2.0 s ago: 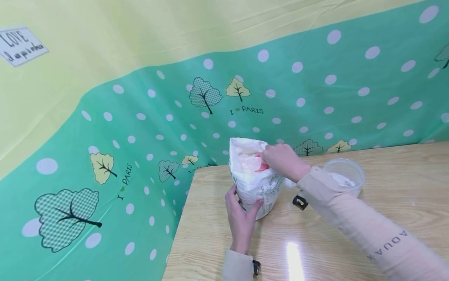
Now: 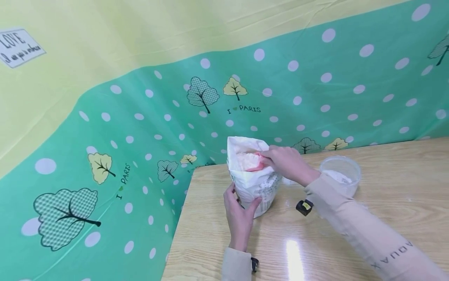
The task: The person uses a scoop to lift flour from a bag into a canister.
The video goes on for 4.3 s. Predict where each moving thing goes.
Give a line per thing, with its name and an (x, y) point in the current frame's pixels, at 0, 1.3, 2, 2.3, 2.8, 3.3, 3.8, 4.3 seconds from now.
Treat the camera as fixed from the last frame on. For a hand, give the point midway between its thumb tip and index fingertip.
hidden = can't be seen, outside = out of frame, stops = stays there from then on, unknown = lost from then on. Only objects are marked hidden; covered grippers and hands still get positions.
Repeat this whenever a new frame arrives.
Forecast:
pink plastic scoop: (257, 162) (260, 161) (263, 160) (265, 159) (270, 159) (275, 157) (280, 156) (287, 155)
right hand: (259, 159) (265, 159) (269, 159) (272, 159) (277, 157) (281, 155) (287, 156) (296, 156)

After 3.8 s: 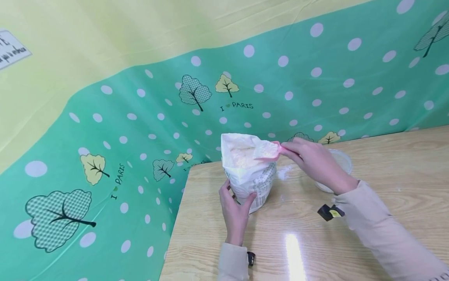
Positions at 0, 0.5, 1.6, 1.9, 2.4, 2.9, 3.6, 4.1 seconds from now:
pink plastic scoop: (272, 151) (279, 151) (290, 151) (294, 152) (300, 152) (308, 154) (320, 157) (330, 158)
right hand: (279, 152) (287, 151) (300, 152) (305, 154) (313, 155) (319, 155) (333, 158) (345, 159)

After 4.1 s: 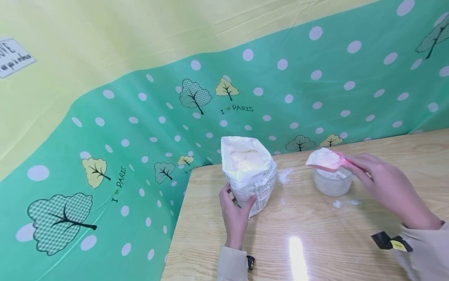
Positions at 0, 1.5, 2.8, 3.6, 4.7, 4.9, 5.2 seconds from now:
pink plastic scoop: (330, 161) (348, 163) (353, 165) (353, 165) (350, 163) stops
right hand: (345, 163) (364, 166) (366, 164) (362, 165) stops

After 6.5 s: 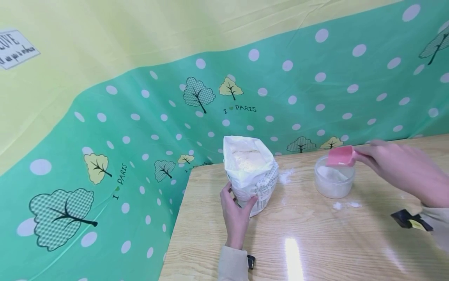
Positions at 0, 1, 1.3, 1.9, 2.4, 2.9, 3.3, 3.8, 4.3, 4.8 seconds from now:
pink plastic scoop: (344, 156) (303, 149) (293, 148) (287, 147) (281, 146) (268, 155) (267, 157) (265, 154) (261, 151) (259, 151)
right hand: (354, 157) (313, 152) (302, 151) (295, 149) (291, 150) (274, 158) (274, 155) (278, 154) (271, 154) (265, 156)

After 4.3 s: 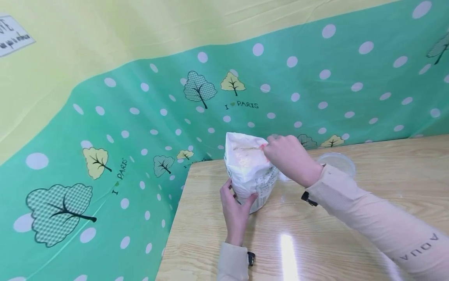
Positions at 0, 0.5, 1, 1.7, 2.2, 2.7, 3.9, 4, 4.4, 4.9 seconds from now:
pink plastic scoop: (263, 148) (261, 149) (257, 151) (258, 156) stops
right hand: (273, 152) (267, 154) (261, 154) (260, 157) (265, 159) (261, 160) (262, 156) stops

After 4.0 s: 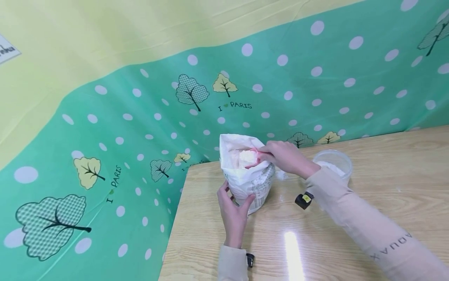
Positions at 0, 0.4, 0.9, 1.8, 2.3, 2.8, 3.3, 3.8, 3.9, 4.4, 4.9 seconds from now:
pink plastic scoop: (253, 158) (253, 158) (254, 157) (254, 155) (256, 154) (260, 153) (266, 152) (272, 153) (273, 153) (279, 152) (287, 152)
right hand: (256, 156) (258, 155) (259, 155) (261, 153) (263, 152) (267, 152) (274, 152) (279, 153) (281, 153) (286, 154) (297, 153)

